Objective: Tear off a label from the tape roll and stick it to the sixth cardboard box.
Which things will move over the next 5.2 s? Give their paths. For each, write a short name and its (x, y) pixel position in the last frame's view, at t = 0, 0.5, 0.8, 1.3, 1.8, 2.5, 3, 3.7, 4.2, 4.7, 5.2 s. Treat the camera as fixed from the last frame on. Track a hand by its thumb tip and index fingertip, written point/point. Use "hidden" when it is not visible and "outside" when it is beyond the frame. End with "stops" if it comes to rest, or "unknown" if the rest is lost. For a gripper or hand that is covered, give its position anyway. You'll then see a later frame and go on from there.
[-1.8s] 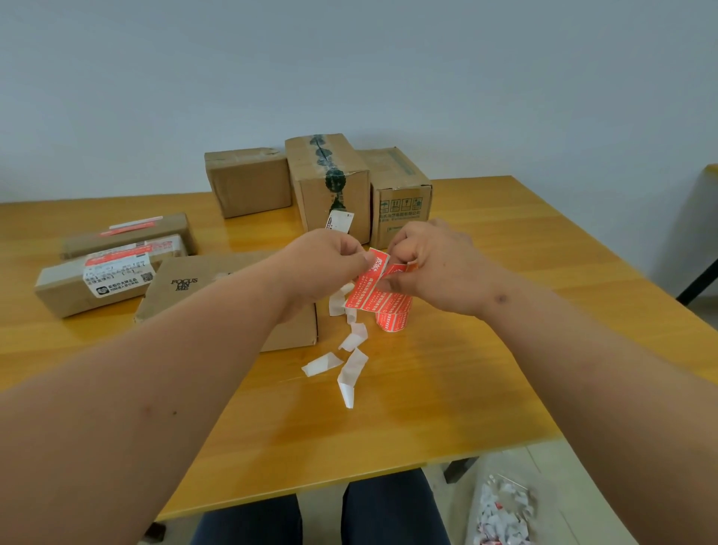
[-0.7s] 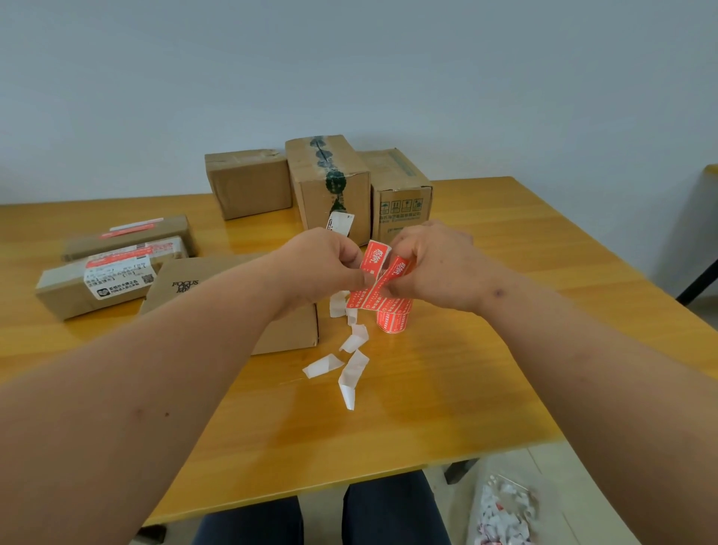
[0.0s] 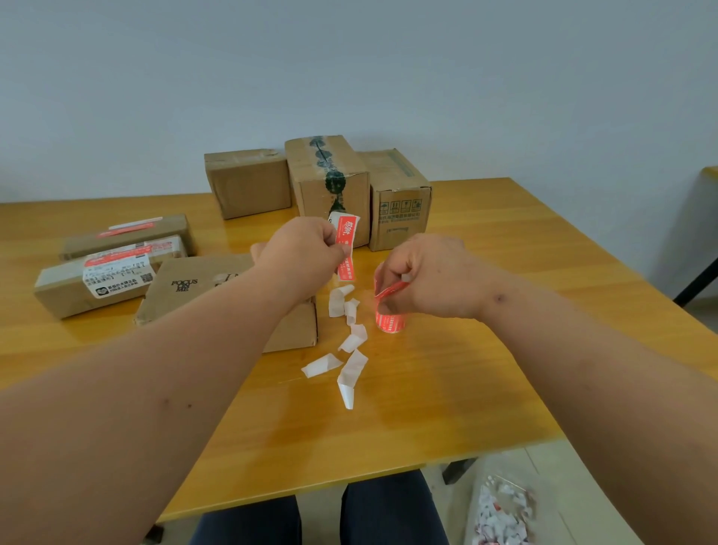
red label sticker: (346, 247) (346, 260) (339, 272) (329, 282) (310, 279) (254, 238) (226, 226) (180, 246) (185, 262) (193, 272) (201, 277)
white backing paper strip: hidden hidden hidden hidden hidden (357, 296) (347, 360) stops
left hand: (353, 243)/(344, 259) (357, 260)/(354, 272) (354, 270)/(350, 280) (350, 248)/(346, 255) (337, 249)/(333, 262) (246, 220)/(256, 227) (233, 210)/(243, 210) (166, 236)/(195, 239) (197, 264)/(202, 254) (215, 264)/(207, 267) (211, 268)/(212, 265)
right hand: (371, 309)/(390, 306) (363, 223)/(364, 233) (364, 235)/(368, 245) (347, 239)/(349, 254) (330, 242)/(334, 260) (368, 281)/(379, 284) (310, 235)/(327, 256) (262, 239)/(251, 234) (250, 254)/(248, 253) (247, 260)/(246, 264) (252, 262)/(249, 265)

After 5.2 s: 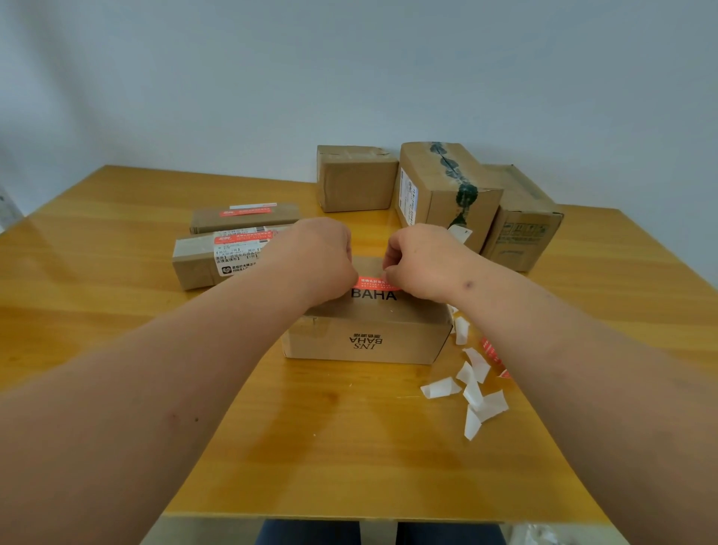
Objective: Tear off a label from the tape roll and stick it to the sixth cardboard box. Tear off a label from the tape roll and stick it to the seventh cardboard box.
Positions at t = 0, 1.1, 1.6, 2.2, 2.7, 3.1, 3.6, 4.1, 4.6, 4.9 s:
red label roll: (494, 354) (494, 354) (494, 354) (494, 354) (494, 354) (494, 354) (494, 354) (532, 341) (532, 340) (525, 340)
red label sticker: (372, 284) (372, 283) (371, 285) (368, 285) (265, 258) (279, 204) (269, 209) stops
BAHA cardboard box: (367, 315) (367, 315) (367, 315) (368, 315) (259, 290) (259, 228) (265, 235) stops
left hand: (346, 268)/(348, 265) (343, 264)/(339, 247) (339, 277)/(342, 250) (342, 271)/(348, 247) (260, 300)/(252, 256) (263, 237)/(277, 204) (469, 286)/(469, 260) (538, 340)/(529, 341) (543, 324)/(534, 320) (531, 319)/(526, 329)
right hand: (385, 268)/(383, 270) (398, 272)/(397, 252) (401, 286)/(394, 253) (389, 287)/(386, 254) (283, 293)/(281, 248) (325, 233)/(317, 201) (480, 251)/(469, 244) (549, 354)/(558, 348) (532, 329)/(560, 336) (527, 318)/(537, 326)

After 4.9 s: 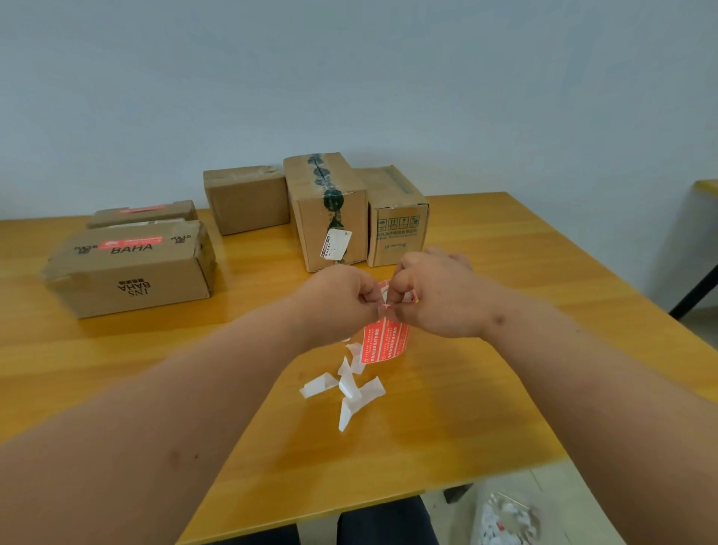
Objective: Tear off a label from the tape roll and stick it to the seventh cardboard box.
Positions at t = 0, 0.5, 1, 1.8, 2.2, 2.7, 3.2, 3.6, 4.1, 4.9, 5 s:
red label sticker: hidden (367, 329) (366, 318) (366, 311) (368, 309) (369, 303) (367, 300) (364, 297) (337, 275) (347, 295) (345, 296)
left hand: (384, 305)/(381, 315) (376, 309)/(374, 314) (378, 302)/(369, 309) (382, 281)/(375, 305) (382, 298)/(371, 316) (380, 293)/(373, 308) (375, 292)/(366, 308) (369, 285)/(361, 304) (342, 259)/(339, 276) (351, 285)/(348, 300) (349, 286)/(345, 300)
right hand: (380, 305)/(389, 311) (380, 304)/(396, 312) (372, 307)/(386, 308) (368, 310)/(386, 305) (368, 311)/(388, 307) (368, 308)/(390, 308) (379, 310)/(412, 317) (378, 320)/(403, 326) (388, 329)/(395, 329) (356, 268)/(364, 280) (353, 270)/(361, 282)

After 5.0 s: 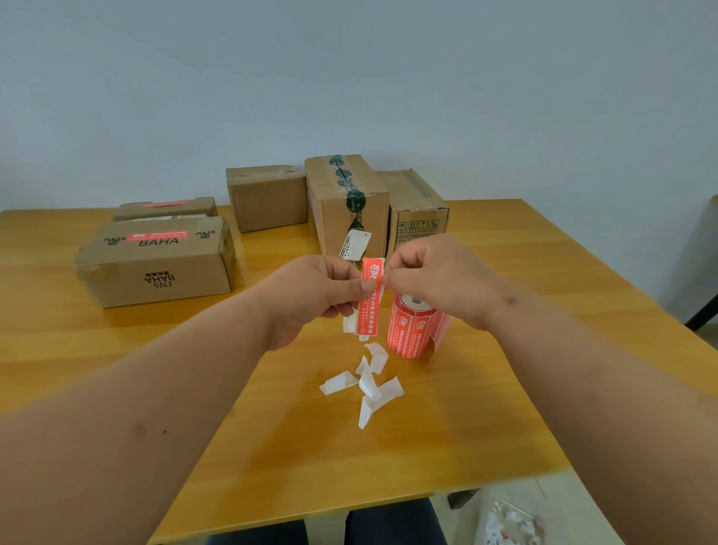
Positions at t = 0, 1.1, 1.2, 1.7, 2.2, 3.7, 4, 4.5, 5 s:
red label sticker: (370, 296) (356, 307) (355, 307) (356, 309) (355, 303) (337, 283) (318, 274) (322, 250) (308, 185)
white backing paper strip: hidden hidden hidden hidden (360, 286) (364, 286) (391, 312) (369, 366) (369, 366)
left hand: (374, 286)/(369, 299) (362, 283)/(359, 286) (361, 285)/(357, 289) (353, 292)/(356, 294) (340, 294)/(344, 293) (319, 288)/(326, 284) (295, 268)/(297, 261) (301, 237)/(305, 241) (288, 186)/(292, 197)
right hand: (379, 271)/(386, 282) (355, 273)/(366, 291) (355, 275)/(361, 291) (353, 284)/(364, 297) (358, 284)/(373, 296) (366, 291)/(381, 298) (390, 297)/(407, 306) (376, 304)/(409, 305) (339, 211)/(373, 172)

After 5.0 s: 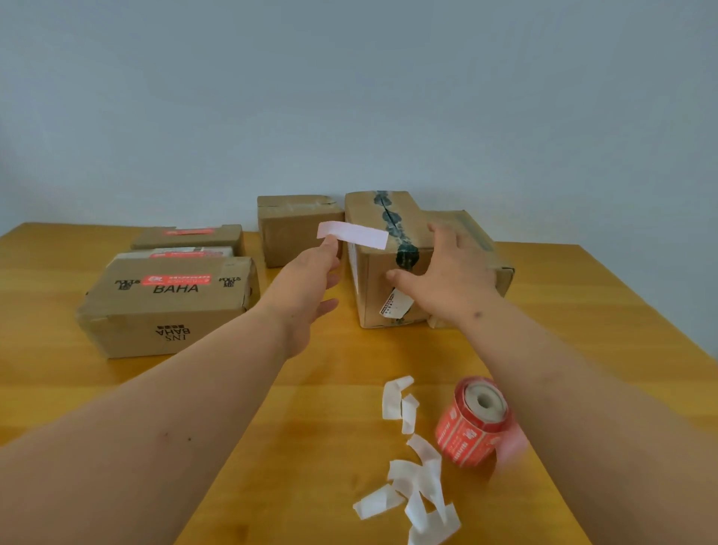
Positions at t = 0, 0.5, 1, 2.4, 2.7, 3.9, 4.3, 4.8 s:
red label sticker: (353, 234) (344, 231) (283, 214) (253, 313) (254, 326) (270, 358) (273, 355) (260, 353)
large cardboard box with green tape: (388, 258) (379, 274) (290, 409) (256, 436) stops
left hand: (331, 237)/(332, 244) (317, 234)/(337, 249) (220, 191)/(247, 216) (210, 268)/(234, 295) (233, 320)/(232, 326) (259, 343)/(243, 347) (243, 344)/(239, 342) (199, 334)/(207, 334)
right hand: (387, 267)/(428, 221) (359, 270)/(422, 236) (365, 422)/(352, 306) (292, 297)/(284, 279) (285, 311)/(282, 305) (289, 337)/(282, 343) (290, 334)/(286, 338) (316, 314)/(318, 290)

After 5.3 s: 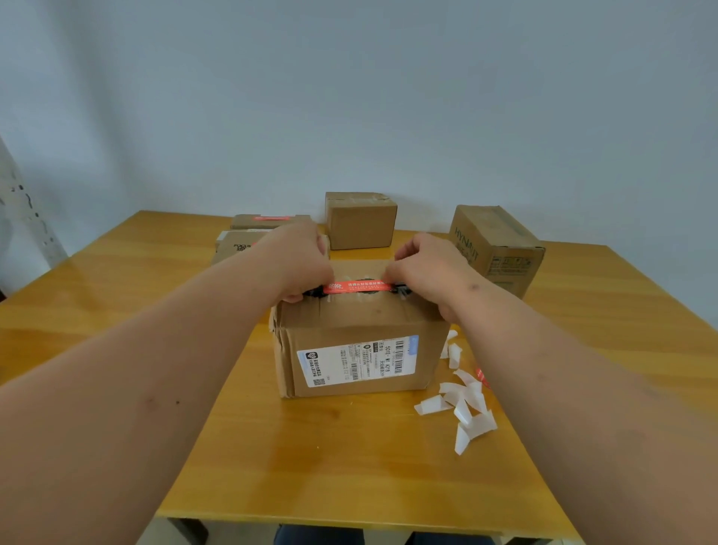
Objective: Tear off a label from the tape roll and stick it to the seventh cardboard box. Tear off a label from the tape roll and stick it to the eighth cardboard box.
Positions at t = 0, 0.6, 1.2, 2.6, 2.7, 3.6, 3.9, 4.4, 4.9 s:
red label roll: (481, 376) (481, 376) (481, 376) (481, 376) (481, 376) (481, 376) (510, 355) (505, 362) (500, 368)
large cardboard box with green tape: (359, 329) (359, 329) (359, 327) (344, 304) (343, 305) stops
left hand: (326, 268)/(327, 257) (334, 282)/(332, 256) (301, 261)/(311, 248) (297, 250)/(295, 258) (301, 247)/(292, 227) (517, 369)/(517, 364) (526, 376)/(519, 358) (508, 359)/(511, 374) (506, 345)/(504, 358)
right hand: (386, 270)/(390, 256) (367, 280)/(385, 250) (390, 275)/(386, 254) (412, 251)/(421, 281) (429, 245)/(436, 272) (565, 364)/(545, 355) (529, 362)/(524, 359) (506, 363)/(508, 361) (497, 349)/(498, 352)

